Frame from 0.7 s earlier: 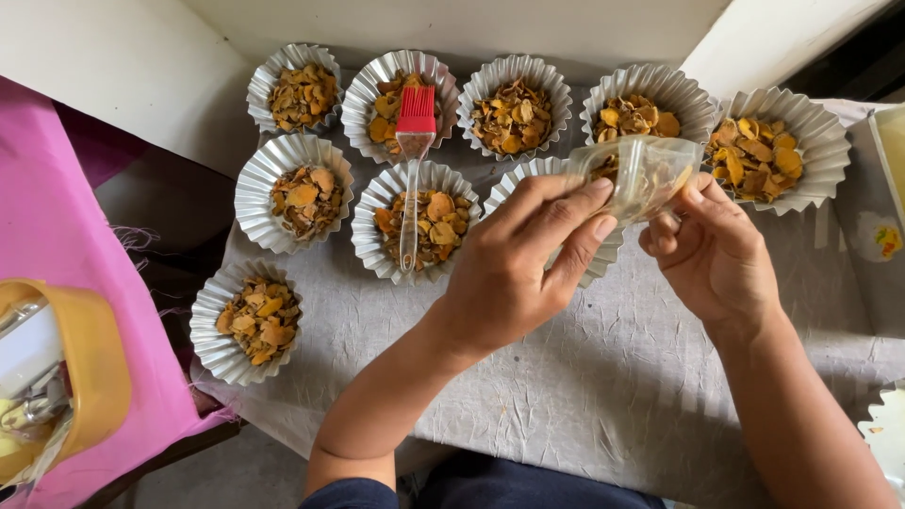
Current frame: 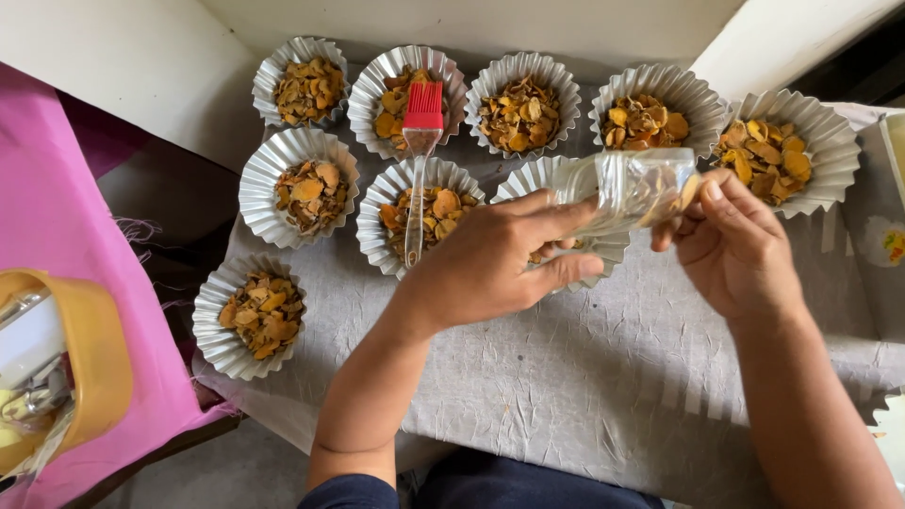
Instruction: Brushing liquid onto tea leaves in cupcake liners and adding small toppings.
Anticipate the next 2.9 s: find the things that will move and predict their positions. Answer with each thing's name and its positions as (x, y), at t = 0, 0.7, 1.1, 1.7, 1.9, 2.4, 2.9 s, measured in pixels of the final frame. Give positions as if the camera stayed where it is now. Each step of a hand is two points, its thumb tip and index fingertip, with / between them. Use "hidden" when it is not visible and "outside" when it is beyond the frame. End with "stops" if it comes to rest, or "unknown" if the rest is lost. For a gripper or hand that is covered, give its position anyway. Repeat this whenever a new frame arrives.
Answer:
small clear plastic container of dried slices: (639, 187) (718, 205) (695, 209) (681, 210) (676, 213) (662, 217) (648, 227)
pinch of dried orange-brown slices: (557, 249) (557, 249) (587, 221) hidden hidden hidden hidden
left hand: (591, 247)/(601, 215) (534, 251)/(556, 240) (537, 228)/(567, 222) (533, 250)/(571, 221) (535, 247)/(554, 243) (553, 223)/(568, 216) (617, 223)/(656, 197)
right hand: (698, 198)/(691, 206) (650, 219)/(732, 152) (630, 235)/(703, 155) (624, 239)/(691, 153) (620, 242)/(683, 156) (610, 252)/(663, 165) (608, 254)/(644, 169)

